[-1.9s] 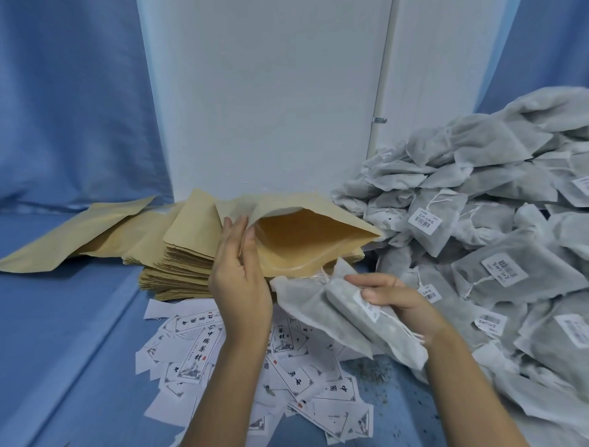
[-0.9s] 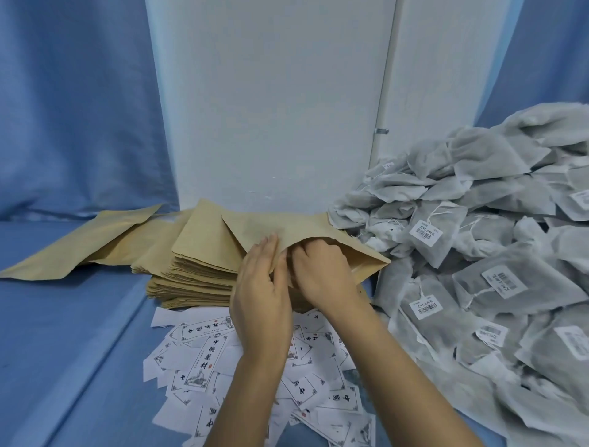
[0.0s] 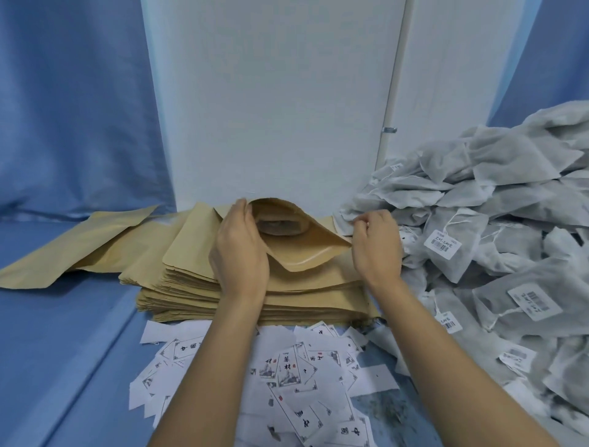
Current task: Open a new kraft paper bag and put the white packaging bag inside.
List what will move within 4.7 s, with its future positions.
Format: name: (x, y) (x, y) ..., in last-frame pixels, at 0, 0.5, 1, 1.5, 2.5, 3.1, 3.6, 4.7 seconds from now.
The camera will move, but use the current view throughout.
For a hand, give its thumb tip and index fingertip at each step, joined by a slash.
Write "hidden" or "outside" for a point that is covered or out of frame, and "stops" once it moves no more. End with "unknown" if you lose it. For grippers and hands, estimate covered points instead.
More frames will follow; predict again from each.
kraft paper bag: (290, 234) (294, 223) (285, 214) (283, 216) (296, 232) (300, 236) (312, 236) (272, 228)
pair of white sachets: (279, 225) (287, 219) (278, 205) (277, 205) hidden hidden hidden hidden
white sachet: hidden hidden (339, 238) (323, 270) (306, 250) (303, 243) (300, 236) (274, 234)
white sachet: hidden hidden hidden hidden hidden hidden (383, 256) (341, 261)
left hand: (244, 209)/(240, 201) (241, 199)/(246, 196) (218, 202)/(226, 194) (209, 201)/(221, 194) (266, 221)/(265, 210) (287, 235)/(283, 222) (266, 210)/(269, 200) (220, 193)/(223, 180)
right hand: (367, 219)/(358, 223) (358, 242)/(354, 233) (337, 249)/(346, 239) (328, 282)/(314, 255) (309, 265)/(310, 246) (308, 247)/(311, 262) (384, 264)/(380, 247) (346, 257)/(356, 247)

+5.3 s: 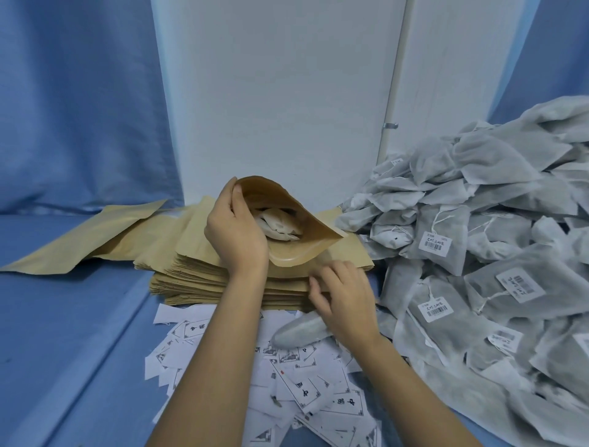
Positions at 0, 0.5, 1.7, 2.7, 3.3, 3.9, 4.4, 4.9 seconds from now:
kraft paper bag: (278, 221) (297, 233) (291, 232) (291, 240) (295, 247) (295, 247) (294, 246) (290, 242)
white sachet: (308, 330) (292, 351) (303, 263) hidden (297, 253) stops
printed paper label: hidden hidden hidden hidden (292, 347) (294, 347) (319, 271) (299, 263)
left hand: (229, 190)/(232, 178) (252, 206)/(253, 193) (274, 244)/(275, 225) (279, 255)/(280, 232) (270, 261)/(266, 247) (258, 259)/(255, 245) stops
right hand: (313, 276)/(316, 279) (294, 324)/(288, 316) (310, 259)/(306, 240) (295, 251)/(284, 250) (283, 355)/(279, 331) (293, 355)/(281, 336) (333, 270)/(327, 261) (290, 260)/(282, 256)

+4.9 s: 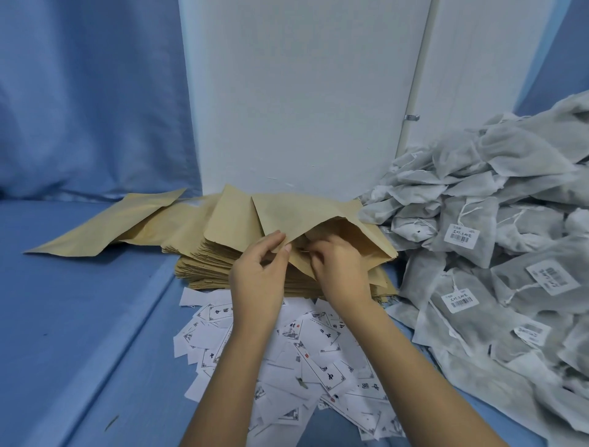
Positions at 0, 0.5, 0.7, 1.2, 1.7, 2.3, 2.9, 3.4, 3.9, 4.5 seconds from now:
kraft paper bag: (318, 229) (319, 229) (321, 231) (319, 234) (319, 238) (314, 239) (300, 237) (293, 238) (275, 235) (267, 232)
printed paper label: (326, 250) (308, 243) (311, 245) hidden hidden hidden hidden hidden hidden hidden
left hand: (289, 243)/(287, 230) (290, 242)/(288, 228) (293, 242)/(289, 228) (292, 257)/(287, 262) (284, 264)/(286, 275) (270, 256)/(271, 267) (290, 264)/(295, 277) (303, 266)/(303, 280) (306, 273)/(306, 289) (310, 276)/(311, 290)
right hand: (314, 248)/(305, 244) (317, 250)/(312, 250) (286, 271)/(287, 315) (291, 254)/(294, 271) (295, 267)/(297, 278) (305, 264)/(307, 274) (309, 267)/(310, 285) (313, 278)/(323, 289) (314, 281)/(318, 289) (316, 281)/(325, 288)

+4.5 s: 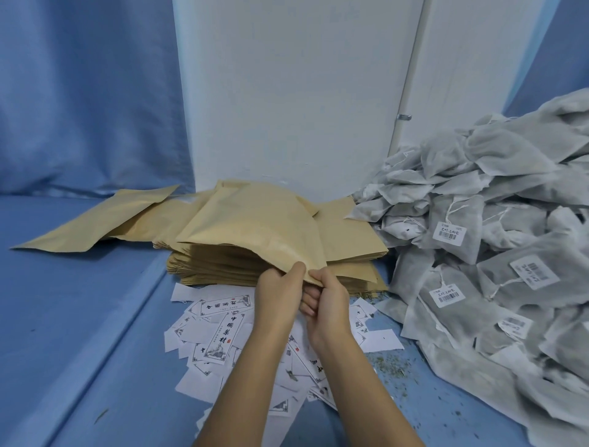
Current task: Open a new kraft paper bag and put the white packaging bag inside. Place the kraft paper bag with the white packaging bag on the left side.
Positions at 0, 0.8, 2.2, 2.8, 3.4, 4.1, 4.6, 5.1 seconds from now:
kraft paper bag: (258, 227) (279, 233) (224, 218) (136, 191) (136, 212) stops
kraft paper bag: (294, 230) (294, 230) (294, 230) (294, 230) (290, 227) (245, 157) (299, 238) (303, 235)
left hand: (300, 271)/(302, 285) (271, 254)/(273, 278) (203, 251)/(201, 235) (95, 173)/(108, 183) (165, 224)/(165, 213) (202, 214)/(200, 180) (304, 286)/(307, 252) (294, 272)/(302, 253)
right hand: (307, 276)/(315, 283) (317, 265)/(316, 277) (264, 255)/(276, 230) (152, 178)/(155, 190) (247, 256)/(254, 237) (255, 261)/(243, 220) (321, 267)/(311, 260) (314, 272)/(307, 255)

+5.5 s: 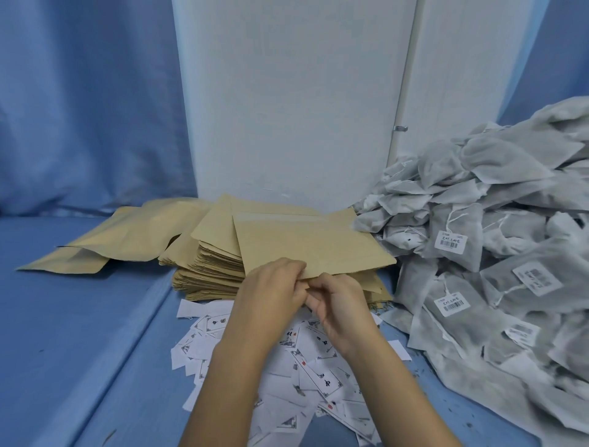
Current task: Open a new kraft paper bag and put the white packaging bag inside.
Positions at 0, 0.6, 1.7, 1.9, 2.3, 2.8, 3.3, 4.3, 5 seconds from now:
kraft paper bag: (308, 244) (309, 242) (295, 193) (271, 220) (284, 241) (294, 248) (290, 247) (348, 242) (334, 240)
pair of white sachets: hidden hidden hidden hidden hidden hidden (417, 287) (423, 296) (374, 320)
left hand: (299, 272)/(308, 257) (306, 283)/(316, 267) (277, 241)/(284, 239) (262, 260)/(274, 260) (269, 280)/(274, 274) (248, 251)/(241, 221) (274, 242)/(266, 212) (334, 233)/(341, 212) (298, 232)/(292, 210)
right hand: (305, 284)/(302, 274) (314, 276)/(312, 272) (322, 287)/(287, 237) (336, 294)/(299, 240) (340, 283)/(329, 235) (346, 266)/(349, 243) (357, 236)/(340, 245) (400, 308)/(426, 276) (373, 292)/(386, 284)

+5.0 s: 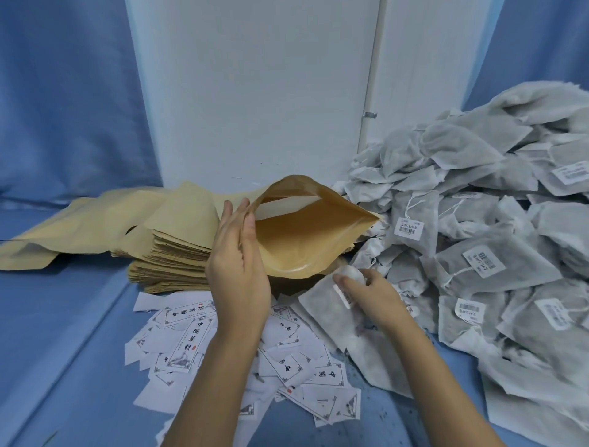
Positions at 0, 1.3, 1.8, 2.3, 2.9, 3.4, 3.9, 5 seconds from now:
kraft paper bag: (299, 226) (275, 233) (289, 231) (303, 233) (307, 235) (307, 234) (307, 234) (285, 223)
pair of white sachets: (336, 304) (316, 237) (320, 233) (293, 233) (299, 233) (297, 232) (294, 232) (309, 219)
white sachets: (382, 361) (382, 361) (382, 361) (382, 361) (397, 363) (368, 310) (369, 310) (308, 251)
left hand: (250, 216)/(242, 193) (255, 232)/(255, 211) (270, 228)/(270, 211) (275, 229)/(277, 214) (274, 229)/(276, 213) (270, 228)/(271, 215) (267, 227)/(269, 214) (275, 238)/(274, 218)
right hand: (336, 276)/(352, 268) (340, 252)/(344, 229) (345, 255)/(341, 227) (334, 264)/(317, 279) (371, 331)/(365, 326) (360, 297)/(370, 274) (360, 309)/(360, 287) (312, 218)/(330, 221)

